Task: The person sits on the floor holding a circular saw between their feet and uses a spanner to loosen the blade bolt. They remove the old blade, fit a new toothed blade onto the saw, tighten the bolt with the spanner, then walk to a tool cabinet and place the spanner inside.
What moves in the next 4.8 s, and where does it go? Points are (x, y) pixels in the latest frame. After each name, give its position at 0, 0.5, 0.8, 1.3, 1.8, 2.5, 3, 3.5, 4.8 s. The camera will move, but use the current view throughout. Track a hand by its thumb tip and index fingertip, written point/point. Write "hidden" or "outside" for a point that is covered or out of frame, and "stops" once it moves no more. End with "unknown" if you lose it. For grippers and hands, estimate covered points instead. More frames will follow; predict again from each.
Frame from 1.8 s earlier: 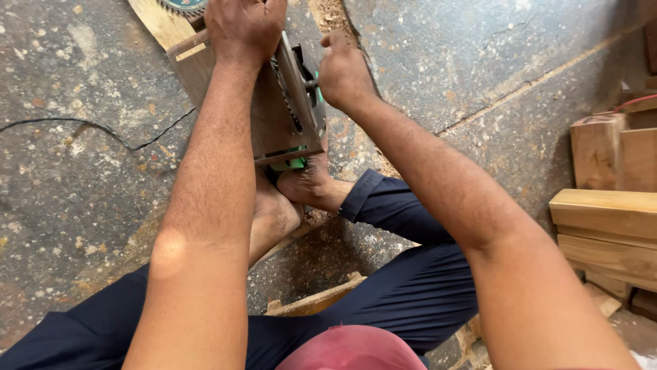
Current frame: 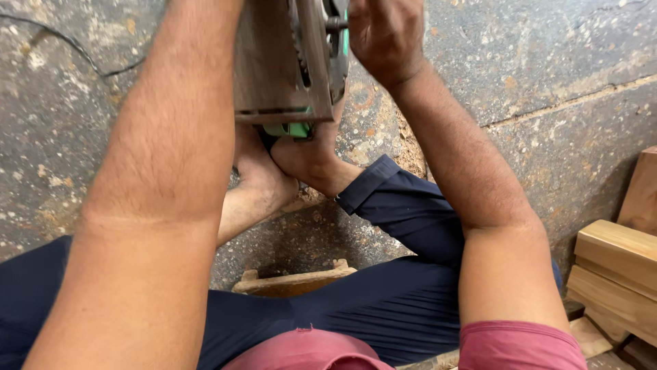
green circular saw with metal base plate: hidden hidden hidden (276, 35) (277, 39) (268, 53) (268, 53) (273, 49) (283, 37)
T-handle socket wrench: (341, 24) (333, 23) (346, 21) (346, 26) (362, 34) (346, 38) (350, 43) (346, 31) (373, 33)
flat silver ring spanner: hidden hidden hidden outside outside hidden hidden hidden (338, 10)
right hand: outside outside outside/(372, 9) outside/(353, 13) (384, 28)/(376, 50) (376, 60)/(370, 47) (383, 63)/(360, 55) (364, 24)/(364, 41) (390, 20)/outside

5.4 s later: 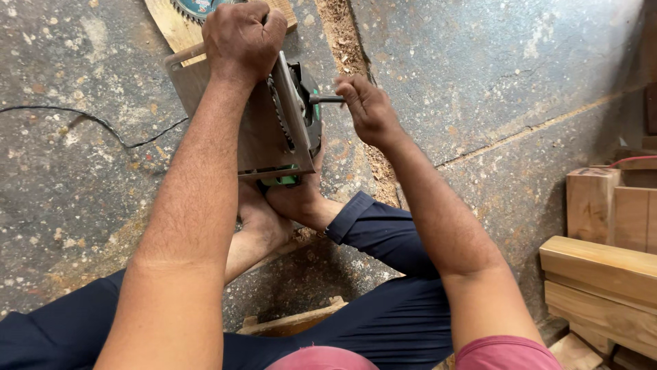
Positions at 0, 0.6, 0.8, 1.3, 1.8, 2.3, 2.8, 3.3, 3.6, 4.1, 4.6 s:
T-handle socket wrench: (333, 99) (322, 105) (318, 103) (314, 104) (306, 113) (309, 114) (318, 108) (321, 111) (317, 105) (327, 103) (315, 104)
right hand: (342, 84)/(338, 86) (331, 108)/(331, 107) (327, 108)/(330, 112) (327, 109)/(324, 111) (319, 110)/(305, 106) (318, 120)/(306, 113) (316, 110)/(314, 113) (316, 112)/(319, 109) (311, 99)/(327, 80) (335, 104)/(328, 70) (318, 109)/(318, 99)

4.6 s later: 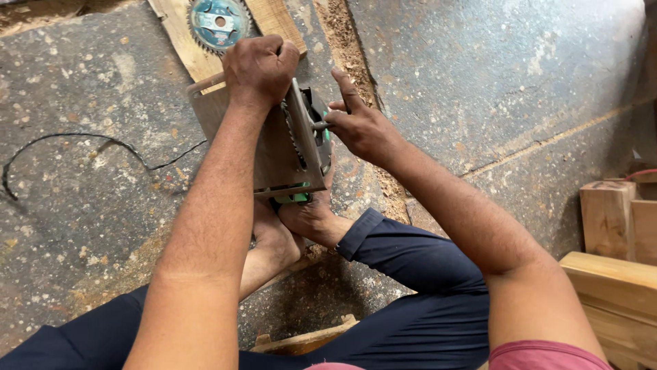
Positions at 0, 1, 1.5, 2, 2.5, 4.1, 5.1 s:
T-handle socket wrench: (324, 124) (324, 126) (325, 124) (339, 123) (337, 125) (324, 124) (330, 132)
right hand: (327, 128)/(327, 119) (327, 131)/(332, 121) (326, 116)/(340, 88) (363, 105)/(361, 93) (351, 130)/(343, 100) (327, 124)/(334, 135) (343, 119)/(340, 133)

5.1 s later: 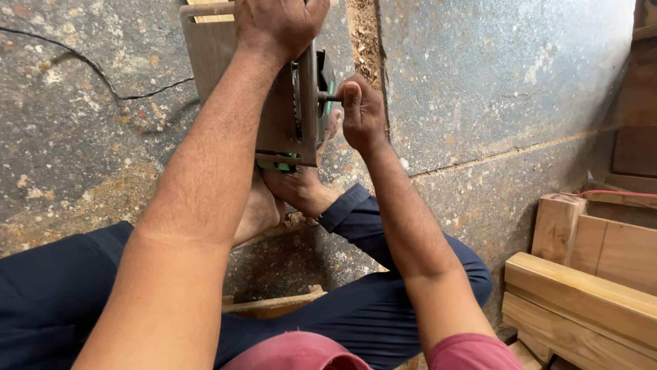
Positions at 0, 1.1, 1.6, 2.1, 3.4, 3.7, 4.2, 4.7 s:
green circular saw with metal base plate: hidden hidden hidden hidden (154, 117) (144, 120) (115, 55) (82, 40)
T-handle socket wrench: (334, 98) (325, 110) (337, 110) (349, 122) (283, 97) (267, 80) (256, 71) (245, 63)
right hand: (353, 86)/(343, 101) (345, 93)/(329, 114) (365, 94)/(344, 111) (380, 94)/(358, 112) (258, 102)/(270, 101) (235, 69)/(256, 75) outside/(209, 4) (252, 30)/(243, 45)

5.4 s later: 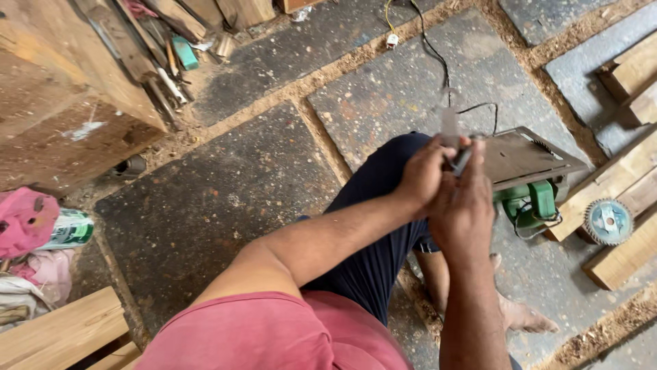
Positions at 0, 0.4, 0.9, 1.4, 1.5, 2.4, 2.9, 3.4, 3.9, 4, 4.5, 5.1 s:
T-handle socket wrench: (462, 160) (448, 173) (492, 326) (478, 338) (510, 359) (603, 316) (645, 296) (595, 274) outside outside (399, 276) outside
flat silver ring spanner: (449, 125) (438, 128) (520, 306) (498, 335) (491, 345) hidden hidden (585, 258) outside outside outside outside
left hand: (451, 146)/(468, 147) (451, 162)/(461, 156) (507, 315)/(517, 309) (504, 352)/(520, 337) (473, 266)/(487, 257) (364, 254)/(355, 248) (411, 281)/(393, 275) (469, 252)/(440, 236) (540, 254)/(528, 241) (528, 236)/(511, 225) outside outside
right hand: (448, 173)/(476, 144) (460, 231)/(497, 199) (500, 325)/(502, 290) (513, 339)/(516, 308) (550, 364)/(547, 341) unknown

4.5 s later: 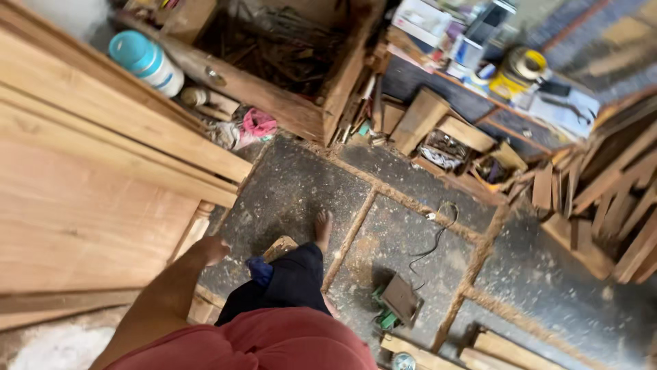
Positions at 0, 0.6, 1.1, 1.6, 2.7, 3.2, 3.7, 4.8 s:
T-handle socket wrench: (333, 276) (360, 130) (282, 96) (203, 26) (174, 21) (175, 7) hidden hidden
flat silver ring spanner: (319, 303) (352, 147) (279, 93) (198, 27) (173, 24) (169, 3) hidden hidden
yellowish flat rectangular scrap: hidden hidden outside outside (138, 2) outside hidden hidden
paintbrush with maroon handle: hidden hidden (143, 10) (143, 10) (143, 10) (143, 10) (143, 10) outside
left hand: (232, 248)/(226, 246) (207, 161)/(209, 166) (169, 55)/(176, 78) (200, 73)/(193, 88) (194, 72)/(189, 82) (195, 73)/(189, 83) (197, 75)/(191, 84) (201, 80)/(196, 90)
right hand: (407, 327)/(405, 335) (350, 130)/(350, 125) (272, 97)/(275, 100) (207, 28)/(192, 22) (175, 28)/(174, 9) (173, 6)/outside unknown

